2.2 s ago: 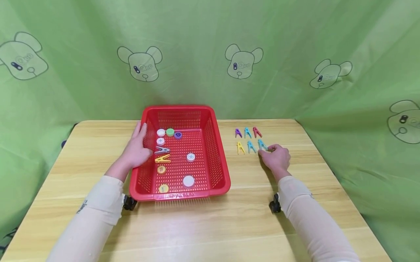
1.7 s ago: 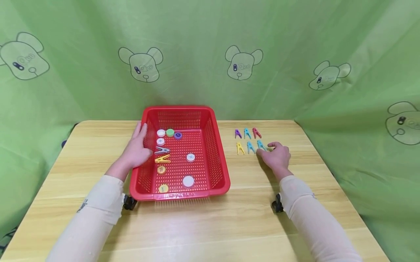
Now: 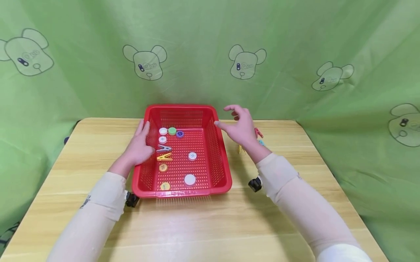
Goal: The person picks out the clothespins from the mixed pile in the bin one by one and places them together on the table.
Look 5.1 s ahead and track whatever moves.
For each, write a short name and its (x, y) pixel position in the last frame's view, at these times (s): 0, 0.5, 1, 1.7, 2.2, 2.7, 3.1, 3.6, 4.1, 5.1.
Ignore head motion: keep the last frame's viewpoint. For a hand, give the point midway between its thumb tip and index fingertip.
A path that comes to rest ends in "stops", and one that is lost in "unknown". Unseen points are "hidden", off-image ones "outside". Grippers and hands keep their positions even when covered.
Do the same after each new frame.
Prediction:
right hand: (229, 117) (215, 110) (200, 113) (187, 126) (179, 136) (175, 145) (175, 153) (174, 157) stops

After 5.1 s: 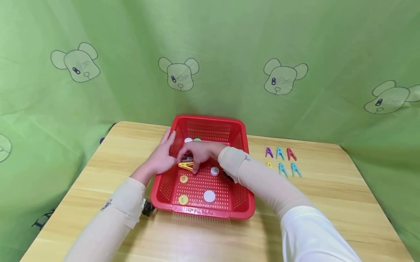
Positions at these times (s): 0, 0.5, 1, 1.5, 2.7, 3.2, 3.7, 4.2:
yellow clothespin: (186, 166) (186, 159) (193, 150) (198, 147) (236, 148) (252, 156) (267, 167) (271, 179)
right hand: (195, 167) (196, 160) (202, 151) (207, 148) (245, 149) (261, 157) (276, 168) (280, 179)

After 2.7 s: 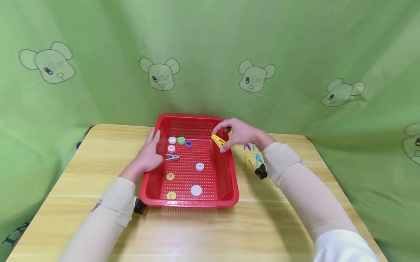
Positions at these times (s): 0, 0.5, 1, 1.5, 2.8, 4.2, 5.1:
yellow clothespin: (219, 141) (233, 147) (247, 155) (250, 166) (254, 180) stops
right hand: (226, 142) (241, 148) (254, 157) (258, 167) (260, 181) (259, 164) (224, 143)

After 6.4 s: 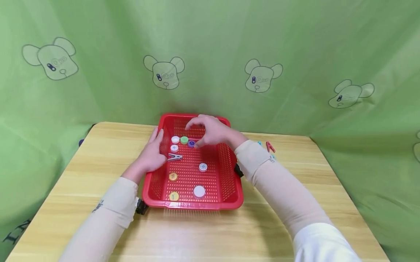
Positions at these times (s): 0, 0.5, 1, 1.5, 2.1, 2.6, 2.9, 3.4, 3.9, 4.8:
gray clothespin: (175, 157) (175, 157) (175, 157) (175, 157) (175, 157) (175, 157) (175, 157) (176, 159) (177, 157) (185, 144)
right hand: (200, 137) (193, 140) (187, 145) (186, 148) (187, 153) (186, 154) (186, 155) (187, 158) (189, 156) (198, 145)

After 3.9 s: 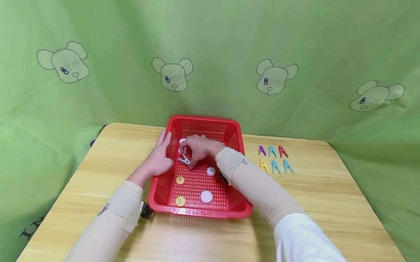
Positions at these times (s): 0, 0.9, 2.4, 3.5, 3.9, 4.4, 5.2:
gray clothespin: (184, 160) (193, 147) (237, 140) (269, 163) (277, 171) (282, 178) (283, 185)
right hand: (197, 160) (206, 149) (249, 144) (281, 166) (286, 172) (292, 181) (292, 188)

